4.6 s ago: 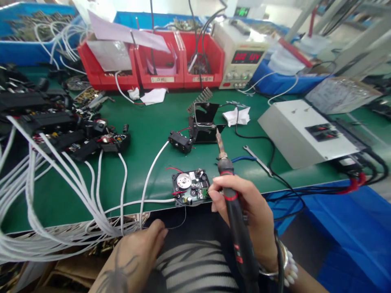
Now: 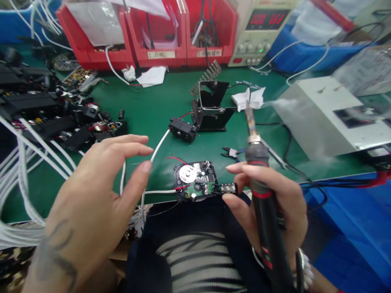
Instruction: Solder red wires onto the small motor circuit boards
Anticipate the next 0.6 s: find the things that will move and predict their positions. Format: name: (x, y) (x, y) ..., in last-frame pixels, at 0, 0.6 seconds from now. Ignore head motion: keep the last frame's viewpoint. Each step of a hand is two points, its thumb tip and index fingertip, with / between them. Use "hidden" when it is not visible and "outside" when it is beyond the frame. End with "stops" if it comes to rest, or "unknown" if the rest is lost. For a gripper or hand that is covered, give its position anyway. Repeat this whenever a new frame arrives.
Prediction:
black and red soldering iron: (263, 199) (247, 186)
right hand: (225, 194)/(242, 171) (219, 175)/(224, 156)

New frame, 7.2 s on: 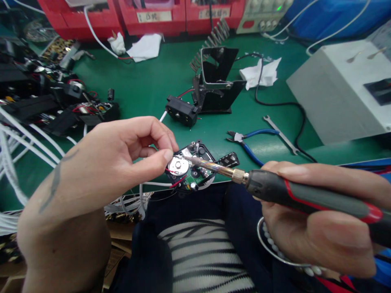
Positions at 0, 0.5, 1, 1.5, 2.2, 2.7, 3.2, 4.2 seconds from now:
black and red soldering iron: hidden (327, 173) (277, 180) (256, 168) (261, 174) (269, 180) (254, 190) (253, 189)
black motor circuit board with white cable: (191, 166) (191, 166) (194, 167) (79, 88) (99, 105) stops
black motor circuit board with white cable: (181, 111) (181, 111) (181, 111) (181, 111) (194, 128) (229, 178) (220, 177) hidden
left hand: (173, 154)/(169, 157) (177, 154)/(171, 159) (184, 160)/(173, 149) (112, 97)/(72, 77) (191, 123)/(175, 119) (202, 192)/(165, 173) (205, 184)/(175, 156) (175, 197)/(175, 207)

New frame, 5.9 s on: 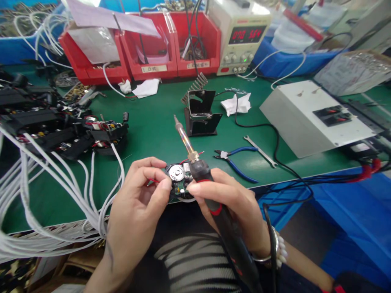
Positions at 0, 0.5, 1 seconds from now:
black and red soldering iron: (214, 205) (224, 194) (278, 206)
right hand: (195, 205)/(186, 191) (204, 189)/(199, 173) (321, 216)/(281, 183)

